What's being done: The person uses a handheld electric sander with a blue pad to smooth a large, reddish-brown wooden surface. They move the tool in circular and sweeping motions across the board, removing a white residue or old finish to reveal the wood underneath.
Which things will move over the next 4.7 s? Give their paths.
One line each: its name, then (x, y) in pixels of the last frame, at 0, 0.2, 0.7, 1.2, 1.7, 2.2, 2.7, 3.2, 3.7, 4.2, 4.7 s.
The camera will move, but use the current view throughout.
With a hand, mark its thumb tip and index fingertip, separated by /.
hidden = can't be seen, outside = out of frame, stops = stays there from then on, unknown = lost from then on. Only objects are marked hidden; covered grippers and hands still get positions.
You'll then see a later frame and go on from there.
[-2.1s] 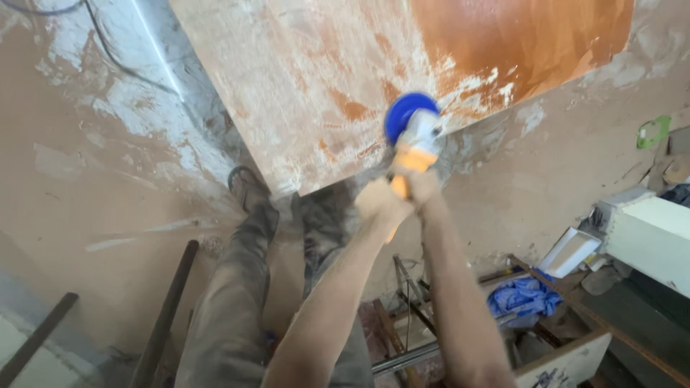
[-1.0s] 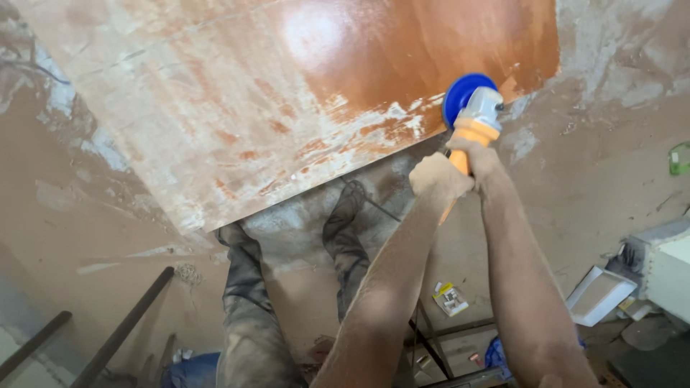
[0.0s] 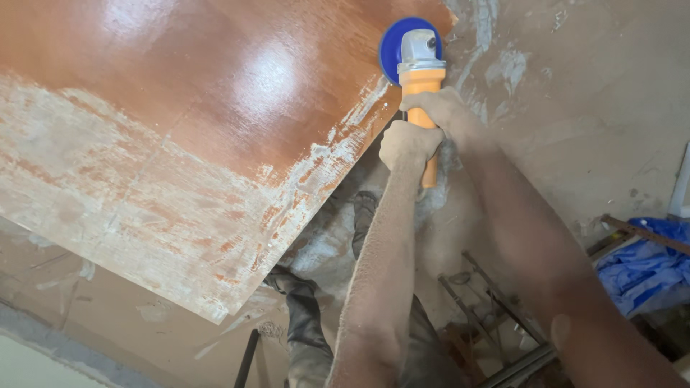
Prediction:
orange electric sander with blue pad: (420, 78) (386, 139) (382, 121) (357, 187) (372, 205) (372, 151) (400, 165) (379, 170) (425, 112) (394, 68) outside
left hand: (438, 137)/(414, 141) (411, 187)/(386, 186) (410, 165)/(387, 167) (385, 227)/(363, 222) (406, 240)/(394, 238) (415, 187)/(396, 188) (445, 196)/(433, 200) (428, 181)/(411, 183) (464, 149)/(441, 153) (416, 125)/(389, 134) (349, 62)/(324, 59)
right hand: (404, 109)/(409, 108) (376, 171)/(387, 159) (373, 155)/(391, 145) (347, 216)/(366, 202) (369, 234)/(386, 219) (375, 199)/(387, 180) (402, 198)/(414, 168) (386, 191)/(395, 170) (426, 148)/(443, 132) (379, 93)/(386, 89) (308, 8)/(329, 20)

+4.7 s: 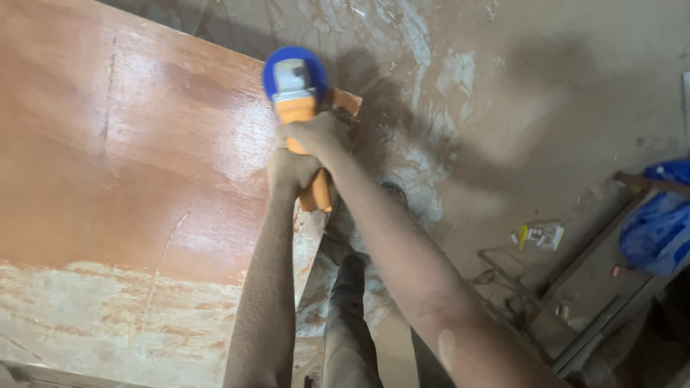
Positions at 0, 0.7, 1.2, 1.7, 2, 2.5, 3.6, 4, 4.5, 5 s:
orange electric sander with blue pad: (294, 103) (333, 126) (351, 124) (393, 98) (414, 156) (426, 98) (324, 225) (323, 183) (285, 236) (270, 232)
left hand: (327, 156)/(310, 156) (344, 180)/(324, 161) (364, 183)/(340, 161) (407, 154)/(377, 141) (449, 198)/(425, 203) (465, 137)/(439, 142) (367, 224)/(362, 235) (344, 216)/(340, 228) (325, 239)/(317, 248) (312, 245)/(313, 248)
right hand: (282, 135)/(303, 130) (309, 150)/(321, 147) (328, 146)/(340, 139) (374, 130)/(380, 125) (405, 185)/(405, 174) (413, 149)/(415, 138) (343, 253)/(340, 222) (335, 205)/(339, 191) (298, 259)/(304, 228) (279, 260)/(276, 234)

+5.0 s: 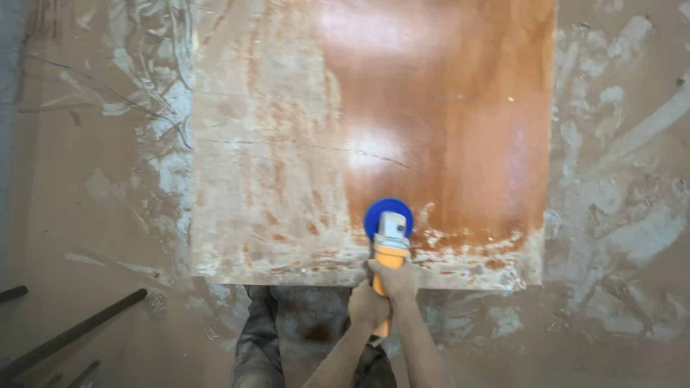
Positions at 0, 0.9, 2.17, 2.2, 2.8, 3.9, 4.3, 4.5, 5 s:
orange electric sander with blue pad: (390, 248) (355, 233) (361, 319) (358, 325) outside (306, 230) (348, 144) (360, 133) (395, 170)
left hand: (388, 292)/(375, 288) (348, 282)/(333, 263) (333, 353)/(327, 324) (331, 356)/(326, 324) outside (263, 246)/(270, 222) (301, 141)/(310, 123) (313, 129)/(317, 115) (351, 159)/(358, 151)
right hand: (370, 262)/(386, 251) (336, 236)/(350, 245) (342, 313)/(352, 312) (341, 316)/(352, 315) outside (285, 220)/(292, 223) (331, 127)/(335, 137) (344, 115)/(350, 125) (382, 167)/(383, 181)

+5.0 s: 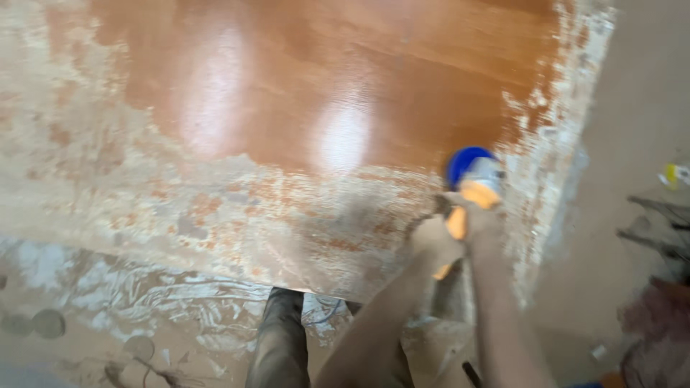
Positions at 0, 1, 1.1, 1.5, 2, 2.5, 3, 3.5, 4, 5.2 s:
orange electric sander with blue pad: (478, 190) (228, 175) (286, 185) (387, 219) (283, 210) (280, 176) (244, 157) (166, 172) (332, 195) (347, 136)
left hand: (462, 247)/(448, 228) (271, 214)/(274, 218) (307, 224)/(308, 231) (369, 272)/(354, 260) (299, 248)/(302, 253) (268, 231)/(259, 224) (257, 215)/(243, 209) (224, 220)/(220, 221) (345, 245)/(332, 239) (356, 196)/(340, 195)
right hand: (466, 200)/(478, 196) (198, 205)/(226, 189) (256, 210)/(277, 200) (363, 225)/(374, 214) (254, 233)/(275, 229) (250, 186)/(271, 184) (225, 183)/(256, 169) (135, 205)/(175, 172) (309, 219)/(334, 206) (331, 162)/(356, 159)

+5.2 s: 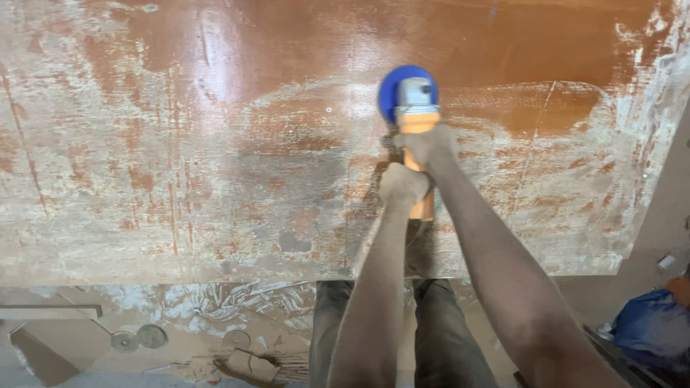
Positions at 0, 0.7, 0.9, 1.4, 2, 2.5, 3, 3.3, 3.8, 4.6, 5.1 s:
orange electric sander with blue pad: (417, 116) (232, 143) (318, 133) (281, 175) (278, 145) (106, 73) (108, 110) (123, 177) (234, 159) (362, 143) (341, 215)
left hand: (434, 180)/(410, 180) (315, 177)/(301, 177) (356, 177)/(342, 177) (330, 212)/(318, 209) (298, 196)/(290, 202) (167, 109)/(178, 125) (165, 122)/(180, 132) (156, 170)/(169, 173) (267, 186)/(269, 189) (368, 187)/(359, 193) (390, 222)/(386, 222)
right hand: (399, 146)/(423, 141) (236, 175)/(257, 156) (301, 165)/(327, 144) (293, 208)/(315, 190) (266, 174)/(286, 157) (108, 107)/(137, 86) (112, 150)/(123, 125) (132, 205)/(136, 177) (231, 193)/(247, 170) (328, 162)/(339, 147) (359, 231)/(374, 213)

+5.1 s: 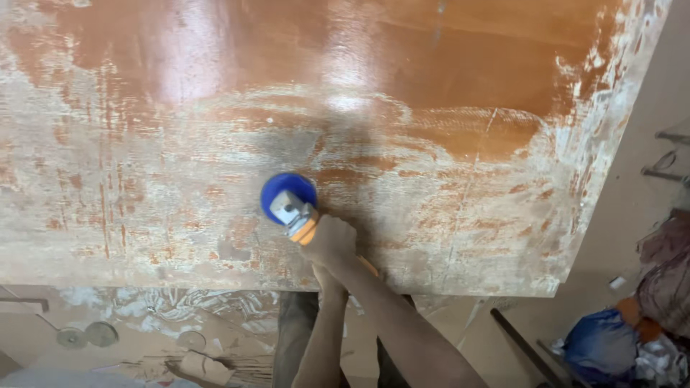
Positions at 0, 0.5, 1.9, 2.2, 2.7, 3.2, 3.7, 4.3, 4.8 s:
orange electric sander with blue pad: (301, 224) (375, 138) (276, 212) (423, 196) (297, 203) (365, 190) (401, 174) (371, 195) (489, 211)
left hand: (351, 231)/(347, 230) (406, 188)/(388, 184) (333, 239)/(322, 234) (431, 244)/(415, 229) (353, 246)/(342, 238) (379, 237)/(366, 227) (422, 221)/(410, 209) (404, 233)/(375, 219) (486, 255)/(464, 229)
right hand: (315, 243)/(333, 224) (384, 157)/(405, 148) (293, 237)/(305, 219) (401, 203)/(411, 198) (314, 232)/(329, 215) (360, 207)/(367, 196) (398, 205)/(402, 194) (397, 215)/(401, 207) (459, 217)/(463, 215)

